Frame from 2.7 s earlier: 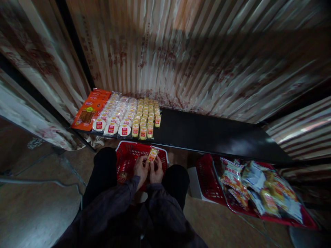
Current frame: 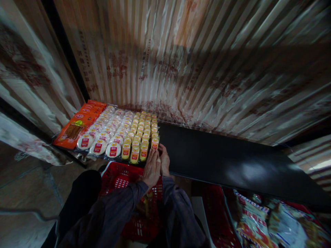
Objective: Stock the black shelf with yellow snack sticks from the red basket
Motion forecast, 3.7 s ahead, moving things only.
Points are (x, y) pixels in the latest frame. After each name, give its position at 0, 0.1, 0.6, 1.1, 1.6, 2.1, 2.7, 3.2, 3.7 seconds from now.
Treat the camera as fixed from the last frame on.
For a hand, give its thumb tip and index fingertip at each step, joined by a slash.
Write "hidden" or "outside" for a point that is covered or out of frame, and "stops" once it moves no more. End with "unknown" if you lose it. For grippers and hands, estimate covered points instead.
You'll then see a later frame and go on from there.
right hand: (156, 151)/(158, 145) (156, 151)/(158, 145) (156, 150)/(156, 146) (162, 143)/(157, 139) (161, 142)/(156, 139) (157, 143)/(156, 138) (162, 138)/(159, 135) (161, 135)/(157, 132) (160, 136)/(156, 132)

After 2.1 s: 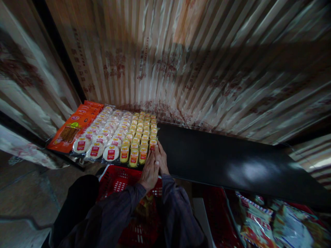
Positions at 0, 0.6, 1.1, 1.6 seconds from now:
right hand: (156, 145)/(156, 140) (162, 139)/(159, 136) (160, 137)/(156, 133) (160, 137)/(156, 133)

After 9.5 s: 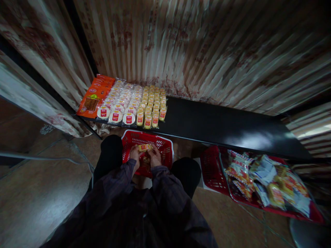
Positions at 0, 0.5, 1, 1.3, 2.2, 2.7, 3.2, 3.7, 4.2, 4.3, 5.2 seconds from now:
yellow wrapped snack stick: (144, 147) (149, 148) (149, 149) (149, 148) (146, 149) (145, 149) (148, 149) (147, 149) (149, 148) (149, 148) (154, 144)
left hand: (139, 148)/(138, 146) (146, 151)/(144, 148) (147, 153)/(146, 152) (150, 153)/(146, 152) unknown
right hand: (148, 149)/(152, 145) (152, 148)/(154, 148) (152, 149)/(154, 149) (151, 150)/(153, 150) (149, 150)/(150, 149) (148, 150)/(149, 149) (148, 152)/(151, 149) (148, 152)/(150, 151) (149, 151)/(151, 151) (150, 151)/(152, 151) (156, 148)/(156, 148)

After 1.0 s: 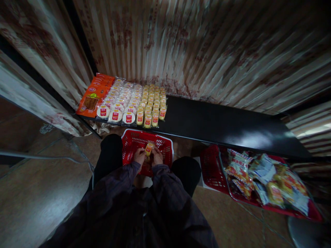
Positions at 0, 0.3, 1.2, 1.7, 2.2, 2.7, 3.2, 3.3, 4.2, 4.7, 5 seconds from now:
yellow wrapped snack stick: (149, 148) (149, 147) (146, 148) (145, 148) (148, 148) (147, 148) (149, 148) (149, 147) (154, 143) (160, 134) (165, 129)
right hand: (152, 148)/(154, 148) (151, 149)/(153, 149) (149, 149)/(150, 148) (148, 149)/(149, 148) (148, 151)/(151, 148) (148, 151)/(150, 150) (149, 151)/(151, 150) (150, 151)/(152, 150) (156, 147)/(156, 147) (161, 139)/(162, 138) (166, 133)/(166, 132)

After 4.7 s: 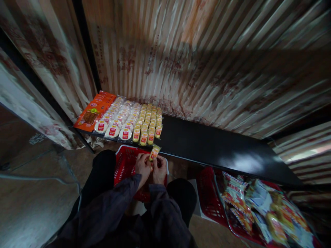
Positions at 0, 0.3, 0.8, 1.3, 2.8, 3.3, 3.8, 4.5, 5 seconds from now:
yellow wrapped snack stick: (154, 153) (159, 147) (159, 141) (159, 137) stops
left hand: (147, 161)/(150, 156) (152, 156)/(156, 150) (154, 152)/(156, 144) (155, 152)/(158, 143) (147, 152)/(152, 140) (147, 152)/(152, 141) (147, 151)/(152, 141) (150, 149)/(154, 140) (149, 143)/(153, 134)
right hand: (155, 158)/(156, 157) (160, 152)/(161, 151) (160, 145)/(162, 142) (160, 142)/(162, 140) (160, 139)/(160, 138) (160, 139)/(160, 139) (164, 136)/(164, 134) (162, 133)/(163, 131) (171, 134)/(170, 131)

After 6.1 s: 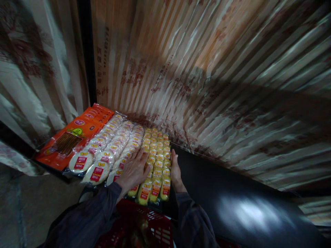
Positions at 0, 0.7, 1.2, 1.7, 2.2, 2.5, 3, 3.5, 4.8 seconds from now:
left hand: (149, 165)/(149, 154) (150, 164)/(150, 155) (143, 184)/(144, 168) (152, 193)/(154, 175) (150, 187)/(151, 169) (152, 189)/(153, 171) (152, 186)/(152, 169) (154, 187)/(153, 170) (160, 194)/(163, 179)
right hand: (177, 154)/(172, 149) (179, 147)/(169, 143) (185, 178)/(178, 168) (173, 180)/(172, 170) (172, 177)/(170, 167) (178, 168)/(173, 161) (176, 159)/(169, 152) (176, 158)/(170, 151) (182, 161)/(174, 153)

